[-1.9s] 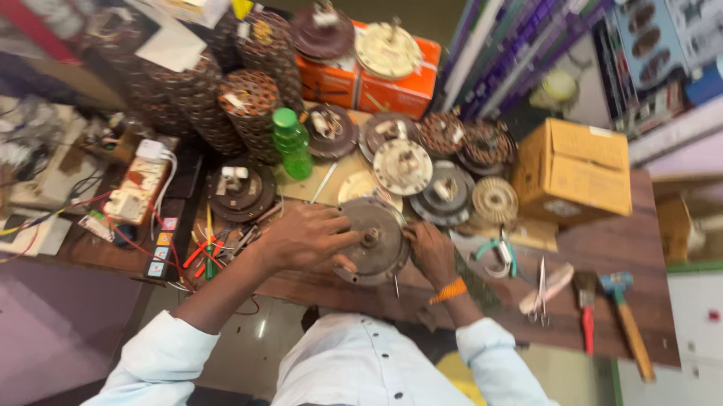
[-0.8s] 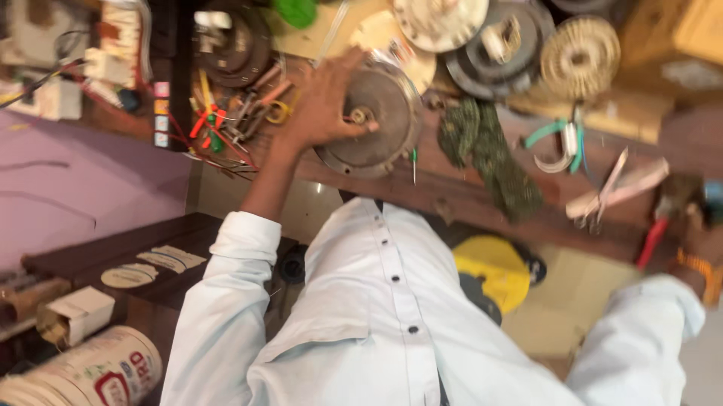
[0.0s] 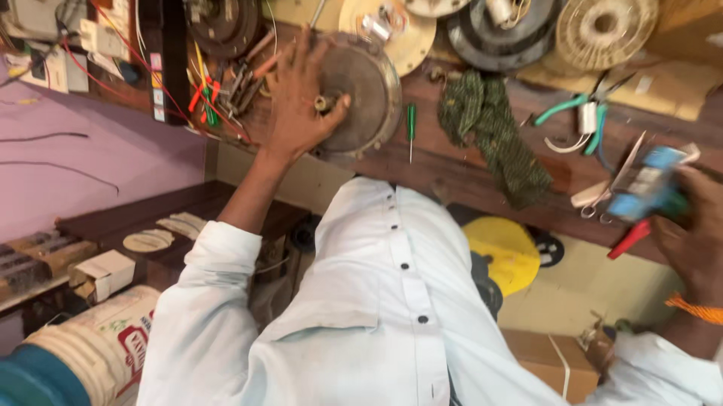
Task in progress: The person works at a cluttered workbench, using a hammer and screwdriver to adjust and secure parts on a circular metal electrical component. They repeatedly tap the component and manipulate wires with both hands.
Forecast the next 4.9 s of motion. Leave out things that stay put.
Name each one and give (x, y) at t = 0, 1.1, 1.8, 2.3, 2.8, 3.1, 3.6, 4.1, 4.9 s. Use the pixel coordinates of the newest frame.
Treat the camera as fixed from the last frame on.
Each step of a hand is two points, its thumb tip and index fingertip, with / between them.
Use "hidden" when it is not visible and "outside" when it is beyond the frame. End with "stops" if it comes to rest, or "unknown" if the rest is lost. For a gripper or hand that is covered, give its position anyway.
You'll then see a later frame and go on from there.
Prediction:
round brown metal fan motor housing: (339, 97) (353, 90) (352, 87) (354, 87) (366, 83) (355, 89) (354, 91) (356, 90) (360, 91)
blue-headed hammer with wooden handle: (667, 194) (469, 116) (475, 97) outside (701, 247) stops
left hand: (351, 101)/(330, 42) (372, 96)/(327, 21) (373, 90)/(334, 12) (376, 92)/(351, 31) (335, 67)/(331, 43) (288, 114)/(284, 64) (276, 127)/(276, 92) (248, 114)/(256, 79) (247, 118)/(255, 85)
right hand: (640, 208)/(655, 171) (463, 115)/(432, 99) (482, 117)/(456, 95) outside (660, 91)/(682, 71) (460, 84)/(463, 73) (426, 88)/(424, 74) (432, 88)/(430, 80) (438, 85)/(431, 76)

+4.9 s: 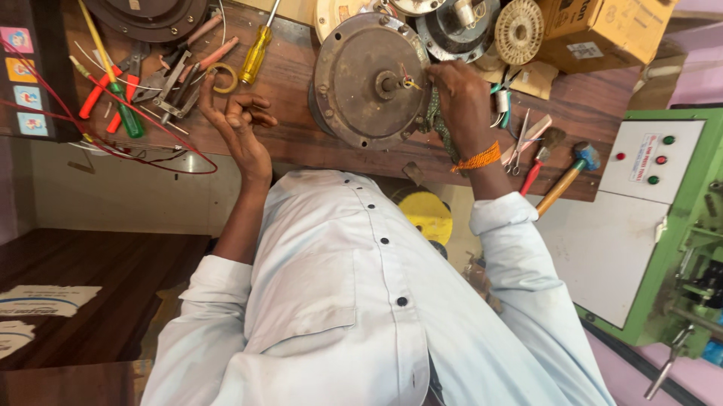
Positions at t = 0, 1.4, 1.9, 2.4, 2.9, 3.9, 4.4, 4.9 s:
long yellow-handled screwdriver: (265, 32) (265, 32) (265, 32) (265, 32) (265, 32) outside (421, 9) (571, 28)
left hand: (227, 119)/(210, 78) (228, 127)/(193, 76) (238, 130)/(205, 77) (255, 116)/(230, 65) (215, 117)/(190, 67) (241, 1)/outside unknown
right hand: (434, 75)/(429, 67) (426, 79)/(445, 83) (424, 83)/(431, 75) (409, 83)/(419, 77) (419, 86)/(422, 75) (579, 74)/(551, 84) unknown

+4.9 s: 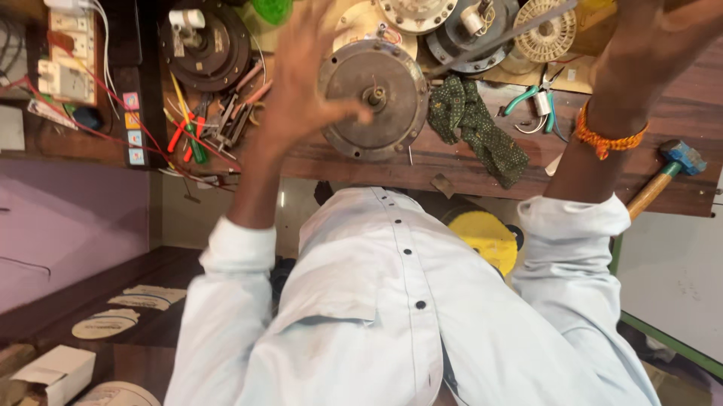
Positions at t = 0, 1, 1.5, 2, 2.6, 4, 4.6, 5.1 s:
long yellow-handled screwdriver: (576, 9) (554, 44) (507, 32) (514, 40) (531, 46) hidden (523, 59) (495, 80)
left hand: (378, 123)/(357, 34) (424, 85)/(437, 78) (425, 86)/(435, 78) (275, 17)/(317, 29) (286, 86)/(338, 91) (386, 112)/(383, 96) (380, 111)/(386, 92) (380, 112)/(394, 84)
right hand: outside (595, 34)/outside (525, 46)/(559, 4) (533, 40)/outside (557, 49)/outside unknown

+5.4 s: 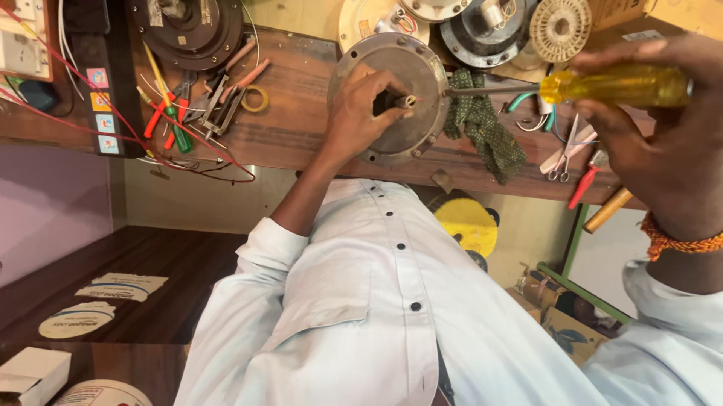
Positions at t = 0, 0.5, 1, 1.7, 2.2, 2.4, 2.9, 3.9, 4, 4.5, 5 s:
long yellow-handled screwdriver: (556, 88) (572, 73) (548, 83) (649, 193) (588, 143) stops
left hand: (405, 113)/(401, 93) (401, 114)/(401, 94) (404, 115)/(395, 98) (386, 114)/(390, 54) (381, 111)/(365, 28) (328, 84)/(303, 51) (290, 169)/(281, 143) (391, 152)/(387, 142) (394, 152)/(386, 143) (288, 158)/(316, 161) (275, 178)/(308, 168)
right hand: (579, 99)/(650, 52) (575, 78)/(661, 15) (562, 106)/(638, 66) (692, 199)/(680, 200) (588, 132)/(597, 129) (536, 117)/(547, 104) (495, 121)/(499, 113) (439, 140)/(442, 135) (439, 139)/(442, 135) (441, 142)/(447, 131) (446, 142)/(446, 134)

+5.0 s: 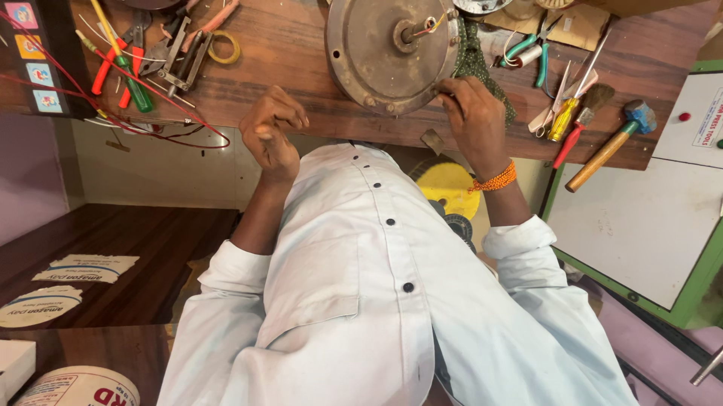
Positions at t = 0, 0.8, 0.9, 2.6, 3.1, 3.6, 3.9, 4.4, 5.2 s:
blue-headed hammer with wooden handle: (613, 144) (613, 144) (613, 144) (589, 138) (459, 138) (477, 147) (466, 121) (474, 101) (474, 101)
small green tester screwdriver: (401, 103) (401, 103) (401, 103) (401, 103) (401, 103) (401, 103) (401, 103) (428, 101) (488, 97)
left hand: (259, 134)/(294, 125) (309, 146)/(328, 136) (323, 144)/(343, 131) (400, 20)/(362, 13) unknown
right hand: (441, 95)/(443, 85) (428, 92)/(435, 85) (422, 100)/(434, 89) (572, 100)/(610, 80) (452, 106)/(493, 71) (465, 104)/(483, 85) (454, 88)/(475, 70) (402, 70)/(412, 55) (464, 100)/(521, 62)

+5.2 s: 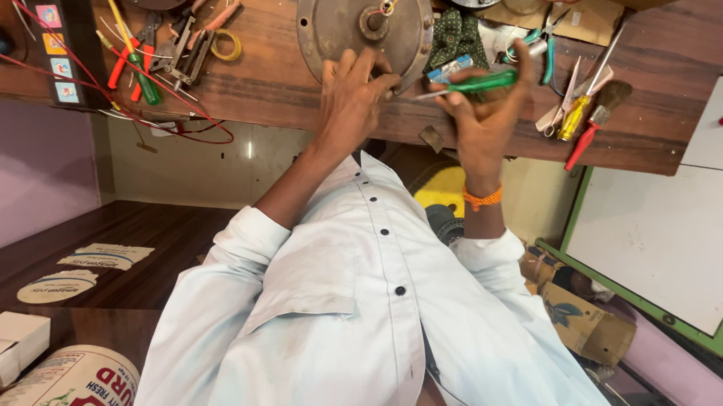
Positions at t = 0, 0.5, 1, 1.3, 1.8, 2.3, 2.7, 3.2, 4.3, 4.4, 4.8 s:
long yellow-handled screwdriver: (585, 98) (585, 98) (585, 98) (585, 98) (585, 98) (585, 98) (585, 98) (585, 98) hidden hidden outside
small green tester screwdriver: (474, 86) (432, 92) (438, 89) (422, 83) (412, 89) (419, 84) (421, 90) (522, 133) (519, 101) stops
left hand: (386, 96)/(397, 80) (388, 92)/(400, 81) (388, 92)/(400, 86) (385, 95)/(402, 55) (386, 100)/(405, 38) (392, 95)/(395, 28) (394, 83)/(393, 26) (354, 66)/outside (383, 60)/(378, 29) (399, 59)/(399, 31) (408, 39)/(415, 23)
right hand: (454, 91)/(511, 51) (430, 95)/(452, 83) (434, 86)/(450, 67) (411, 100)/(414, 77) (401, 91)/(405, 60) (402, 83)/(426, 56) (420, 80)/(440, 59) (499, 110)/(547, 83) unknown

